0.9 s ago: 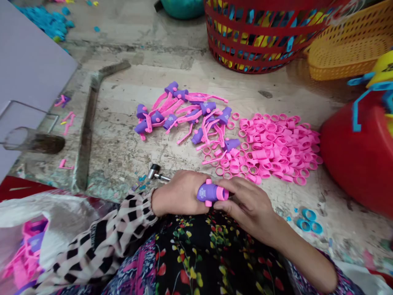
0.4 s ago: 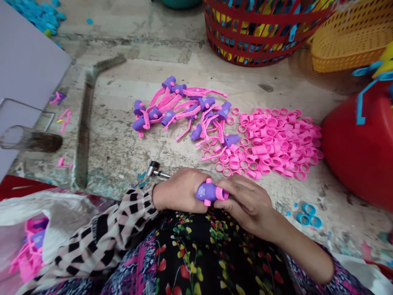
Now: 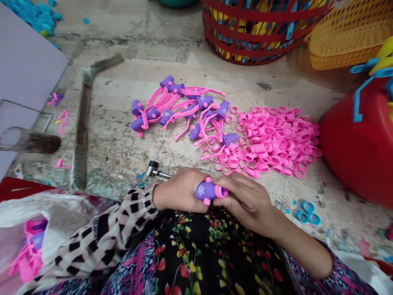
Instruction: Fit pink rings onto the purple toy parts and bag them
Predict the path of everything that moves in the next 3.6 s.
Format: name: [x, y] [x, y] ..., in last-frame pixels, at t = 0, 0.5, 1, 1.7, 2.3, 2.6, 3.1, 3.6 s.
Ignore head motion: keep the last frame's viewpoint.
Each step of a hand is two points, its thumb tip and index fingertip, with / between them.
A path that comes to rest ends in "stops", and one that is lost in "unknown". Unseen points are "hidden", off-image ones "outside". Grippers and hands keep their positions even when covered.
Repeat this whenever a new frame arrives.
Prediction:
purple toy part with pink ring: [209, 191] [210, 189] [210, 189] [211, 187] [212, 187] [214, 190] [221, 202] [220, 212]
left hand: [209, 204]/[204, 195] [212, 202]/[208, 191] [212, 200]/[207, 189] [212, 193]/[204, 187] [210, 193]/[207, 185] [213, 195]/[210, 183] [211, 203]/[210, 189] [212, 213]/[211, 200]
right hand: [217, 202]/[212, 186] [217, 200]/[213, 177] [218, 198]/[214, 179] [220, 191]/[214, 180] [243, 172]/[223, 167] [235, 161]/[216, 166] [224, 167]/[208, 171] [218, 177]/[205, 183]

